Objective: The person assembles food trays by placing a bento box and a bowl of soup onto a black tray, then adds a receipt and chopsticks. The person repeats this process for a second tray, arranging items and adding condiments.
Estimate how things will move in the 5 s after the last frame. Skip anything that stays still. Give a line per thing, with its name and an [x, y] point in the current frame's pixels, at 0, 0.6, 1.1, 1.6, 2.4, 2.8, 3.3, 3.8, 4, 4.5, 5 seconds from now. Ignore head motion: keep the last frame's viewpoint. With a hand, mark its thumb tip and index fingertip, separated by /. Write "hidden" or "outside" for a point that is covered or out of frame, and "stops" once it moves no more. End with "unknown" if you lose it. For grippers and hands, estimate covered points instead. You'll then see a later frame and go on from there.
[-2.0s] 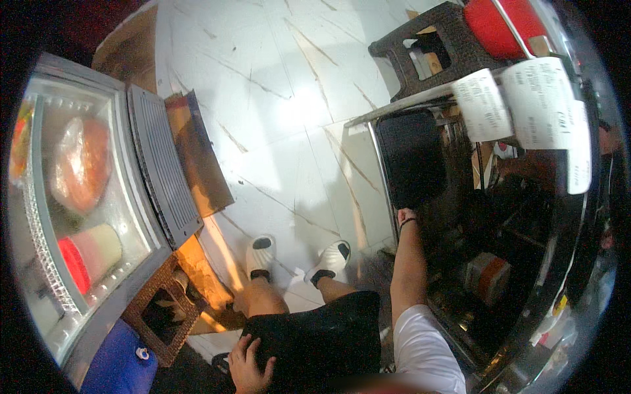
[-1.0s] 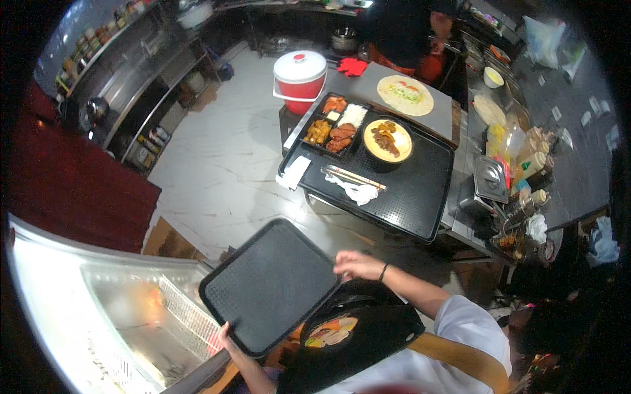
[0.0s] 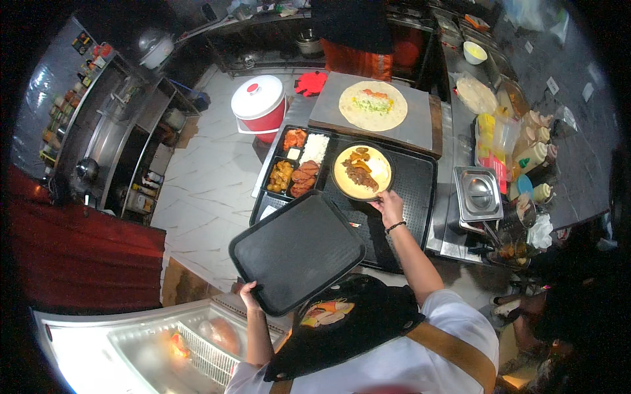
small black serving tray: [296, 252] [364, 210] [368, 201] stops
black bowl of beef and egg: [362, 172] [399, 166] [404, 176] stops
black bento box with food: [298, 164] [298, 164] [298, 164] [298, 164] [298, 164] [298, 164] [298, 164] [298, 164] [298, 164] [299, 165] [314, 178]
chopsticks and napkin-wrapped utensils: [354, 225] [354, 225] [354, 225] [321, 235] [310, 248] [354, 240] [398, 221] stops
left hand: [252, 284]/[253, 284] [336, 226]/[339, 222] [329, 209]/[320, 203] [312, 240]/[321, 220] [294, 252]/[295, 247] [335, 250]/[338, 242] [387, 227]/[387, 220] [358, 207]/[353, 196] [282, 168]/[277, 162] [275, 174]/[275, 168] [292, 200]/[287, 192]
right hand: [380, 191]/[378, 192] [420, 190]/[419, 189] [421, 198]/[420, 197] [420, 195]/[420, 194] [420, 197]/[419, 195] [418, 197]/[418, 195] [428, 196]/[431, 194] [385, 227]/[385, 222] [325, 233]/[323, 231] [308, 203]/[315, 209] [344, 218]/[349, 221]

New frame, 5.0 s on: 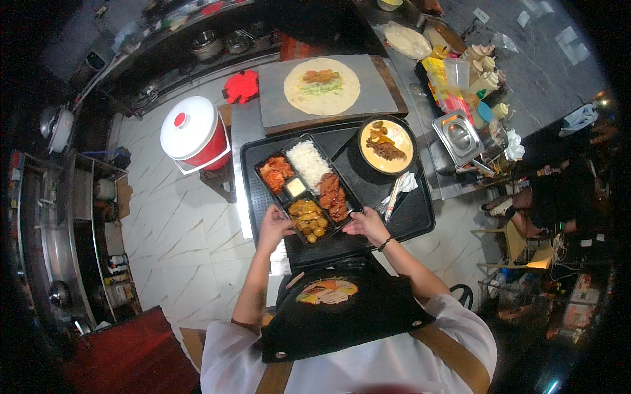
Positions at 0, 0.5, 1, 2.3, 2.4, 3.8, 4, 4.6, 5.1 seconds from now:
black bento box with food: [308, 189] [331, 188] [341, 189] [355, 198] stops
white paper receipt: [279, 259] [279, 259] [279, 259] [279, 259] [275, 257] [246, 178] [290, 188] [312, 144] [316, 146]
left hand: [293, 221]/[282, 216] [318, 218]/[309, 213] [331, 217]/[321, 215] [334, 233]/[321, 229] [298, 244]/[285, 242] [277, 173]/[277, 169] [301, 180]/[297, 177] [327, 140]/[329, 140] [346, 147]/[351, 139]
right hand: [353, 213]/[356, 212] [374, 204]/[379, 198] [385, 201]/[389, 187] [403, 200]/[405, 190] [406, 196]/[407, 187] [405, 233]/[409, 225] [411, 238]/[413, 232] [410, 239]/[412, 233] [422, 249]/[425, 241]

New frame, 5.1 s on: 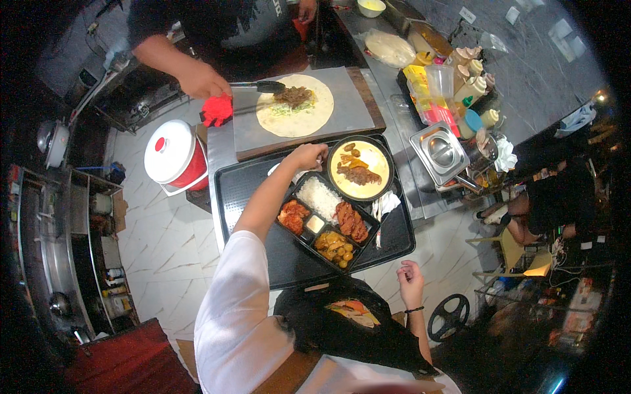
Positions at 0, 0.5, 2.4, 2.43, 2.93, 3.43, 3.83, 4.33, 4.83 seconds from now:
white paper receipt: [286, 169] [259, 164] [219, 164] stops
dark sauce squeeze bottle: [479, 101] [479, 101] [479, 101] [479, 101] [479, 101] [479, 101] [479, 101] [467, 80] [503, 70]
left hand: [319, 168]/[323, 160] [247, 145]/[247, 146] [278, 247]/[275, 243] [286, 250]/[285, 247] [290, 249]/[290, 244] [287, 251]/[285, 250] [317, 236]/[312, 222] [583, 259]/[575, 237] [412, 308]/[422, 274]
right hand: [400, 271]/[403, 263] [403, 266]/[406, 260] [405, 204]/[406, 197] [406, 198]/[407, 190] [384, 152]/[375, 155] [395, 175]/[394, 170] [495, 142]/[501, 137] [467, 75]/[475, 75] [522, 52]/[526, 56]

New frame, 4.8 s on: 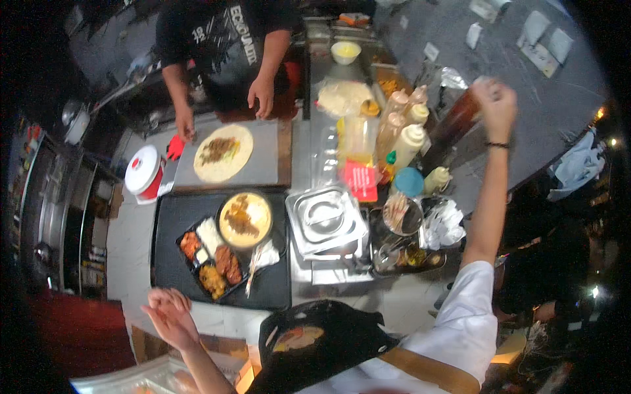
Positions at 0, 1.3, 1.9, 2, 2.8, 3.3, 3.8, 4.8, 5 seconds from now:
dark sauce squeeze bottle: [457, 118] [278, 222] [288, 207] [289, 197] [311, 198] [321, 210] [325, 209] [326, 216] [454, 163]
left hand: [141, 305]/[164, 295] [192, 309]/[192, 309] [193, 316]/[194, 317] [193, 315]/[193, 315] [195, 312]/[194, 312] [192, 315]/[194, 315] [194, 315]/[195, 315] [200, 318]/[200, 318] [206, 313]/[207, 311]
right hand: [481, 87]/[490, 93] [264, 242]/[270, 207] [261, 227]/[260, 199] [265, 216]/[263, 188] [280, 218]/[277, 186] [288, 228]/[285, 200] [291, 229]/[285, 196] [299, 215]/[342, 176] [445, 148]/[481, 145]

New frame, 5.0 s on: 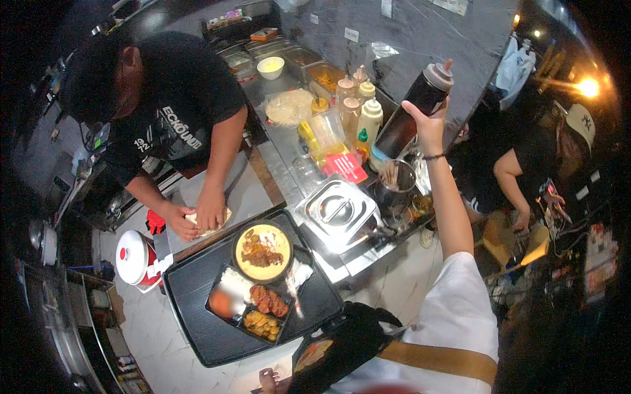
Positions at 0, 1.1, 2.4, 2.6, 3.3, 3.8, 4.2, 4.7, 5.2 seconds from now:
dark sauce squeeze bottle: [412, 113] [385, 116] stops
white sauce squeeze bottle: [369, 125] [366, 126] [310, 255] [305, 254] [296, 221] [308, 207] [323, 200] [332, 255] [400, 100]
left hand: [270, 367]/[269, 366] [308, 374]/[304, 374] [259, 383]/[260, 383] [254, 379]/[255, 379] [261, 383]/[262, 384] [262, 381]/[260, 381] [259, 381]/[259, 383] [263, 375]/[261, 375] [292, 371]/[289, 372]
right hand: [402, 105]/[426, 90] [364, 113]/[376, 103] [292, 267]/[288, 236] [289, 267]/[284, 238] [279, 249]/[267, 223] [294, 236]/[284, 213] [306, 235]/[301, 215] [314, 242]/[324, 203] [392, 99]/[421, 82]

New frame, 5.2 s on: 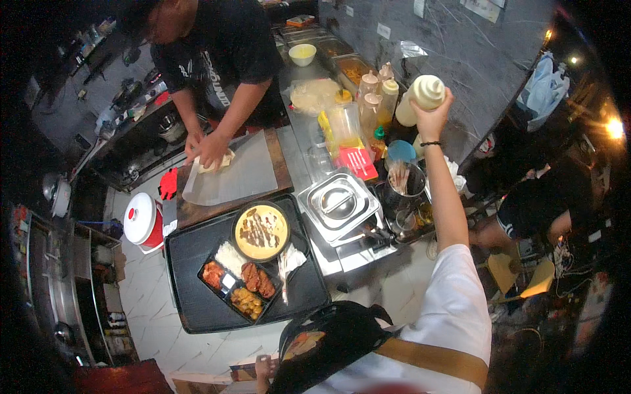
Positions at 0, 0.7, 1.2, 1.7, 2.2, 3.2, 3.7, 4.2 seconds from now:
white sauce squeeze bottle: [418, 101] [383, 118] [376, 120] [376, 120] [376, 120] [376, 120] [376, 120] hidden
left hand: [269, 354]/[266, 355] [274, 374]/[272, 375] [218, 314]/[220, 312] [201, 323]/[203, 320] [199, 359]/[202, 358] [155, 307]/[156, 301] [159, 261]/[161, 251] [185, 228]/[186, 224]
right hand: [411, 99]/[443, 86] [385, 107]/[402, 90] [387, 215]/[390, 207] [230, 361]/[226, 355] [232, 364]/[240, 366] [184, 345]/[188, 340] [176, 306]/[180, 303] [161, 295]/[167, 295]

